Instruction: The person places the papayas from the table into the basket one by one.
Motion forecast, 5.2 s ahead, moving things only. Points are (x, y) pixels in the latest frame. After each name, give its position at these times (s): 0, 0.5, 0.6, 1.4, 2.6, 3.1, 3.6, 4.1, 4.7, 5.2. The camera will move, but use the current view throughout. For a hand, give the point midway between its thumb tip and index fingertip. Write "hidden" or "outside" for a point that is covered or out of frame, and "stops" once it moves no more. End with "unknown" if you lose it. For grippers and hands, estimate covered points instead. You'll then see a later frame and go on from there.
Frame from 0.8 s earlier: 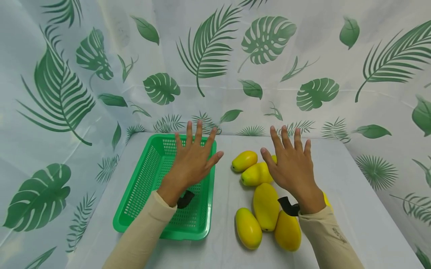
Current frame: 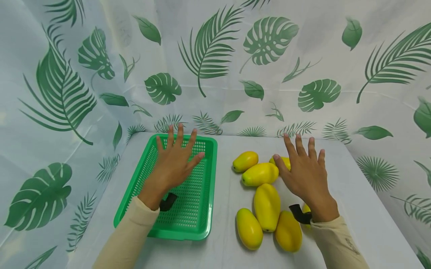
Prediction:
right hand: (287, 145) (299, 153) (301, 155) (314, 168) (321, 186) (319, 189) (318, 194) (318, 197) stops

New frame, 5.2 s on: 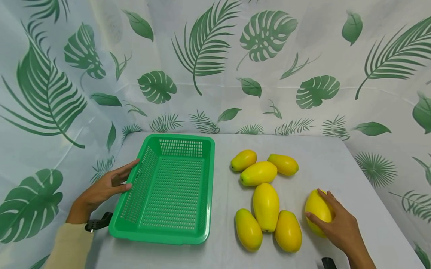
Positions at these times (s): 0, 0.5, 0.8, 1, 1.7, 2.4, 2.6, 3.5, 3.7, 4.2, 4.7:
green plastic basket: (169, 188) (169, 189) (171, 190) (172, 190) (178, 193) (182, 194) (183, 195) stops
large yellow papaya: (319, 213) (315, 211) (314, 209) (313, 208) (309, 197) (298, 187) (292, 184) (266, 176) (261, 175) (250, 175) (237, 179)
left hand: (142, 174) (143, 171) (144, 172) (146, 173) (152, 174) (156, 175) stops
right hand: (318, 198) (315, 197) (314, 195) (313, 193) (308, 184) (297, 178) (292, 176) (264, 171) (259, 170) (249, 172) (236, 176)

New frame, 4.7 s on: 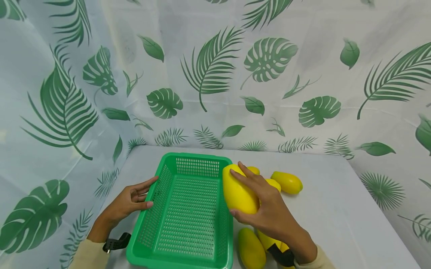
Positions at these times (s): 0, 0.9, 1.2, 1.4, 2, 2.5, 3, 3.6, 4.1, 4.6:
large yellow papaya: (240, 194) (225, 197) (220, 198) (217, 200) (212, 195) (206, 185) (199, 179) (194, 176) (192, 173) (190, 174)
right hand: (239, 190) (226, 190) (222, 190) (220, 190) (215, 183) (209, 175) (203, 169) (197, 167) (194, 165) (192, 166)

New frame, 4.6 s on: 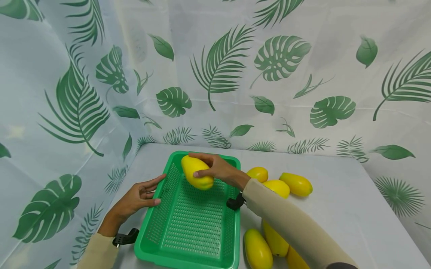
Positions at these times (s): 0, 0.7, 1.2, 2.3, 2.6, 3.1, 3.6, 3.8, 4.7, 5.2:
large yellow papaya: (197, 173) (195, 174) (192, 177) (215, 192) stops
right hand: (199, 165) (196, 166) (195, 168) (206, 156) (213, 152) (226, 146) (238, 143) (243, 143) (256, 152) (258, 159)

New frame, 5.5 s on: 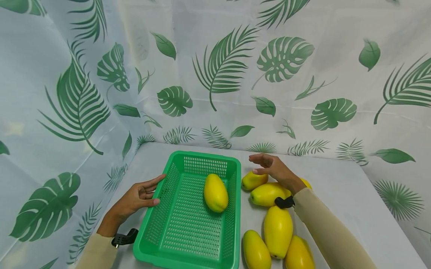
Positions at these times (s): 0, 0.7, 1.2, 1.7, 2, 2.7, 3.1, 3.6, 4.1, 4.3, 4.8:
small yellow papaya: (255, 179) (252, 177) (251, 175) (251, 172) (252, 170) (257, 165) (260, 162) (260, 160) (257, 158) (256, 157) (249, 156)
right hand: (259, 164) (258, 174) (257, 173) (258, 169) (259, 168) (265, 163) (267, 160) (267, 157) (264, 154) (263, 154) (257, 153)

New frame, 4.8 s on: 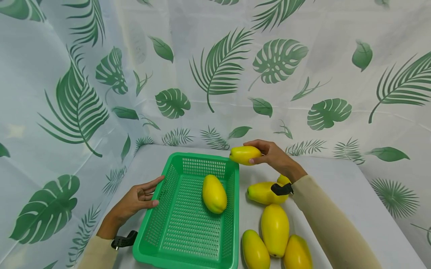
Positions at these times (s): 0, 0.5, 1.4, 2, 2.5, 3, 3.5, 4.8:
small yellow papaya: (245, 155) (239, 156) (230, 157) (221, 158) (212, 158) (203, 159) (195, 162) (188, 169)
right hand: (254, 153) (248, 154) (238, 155) (229, 155) (219, 156) (211, 158) (203, 161) (195, 167)

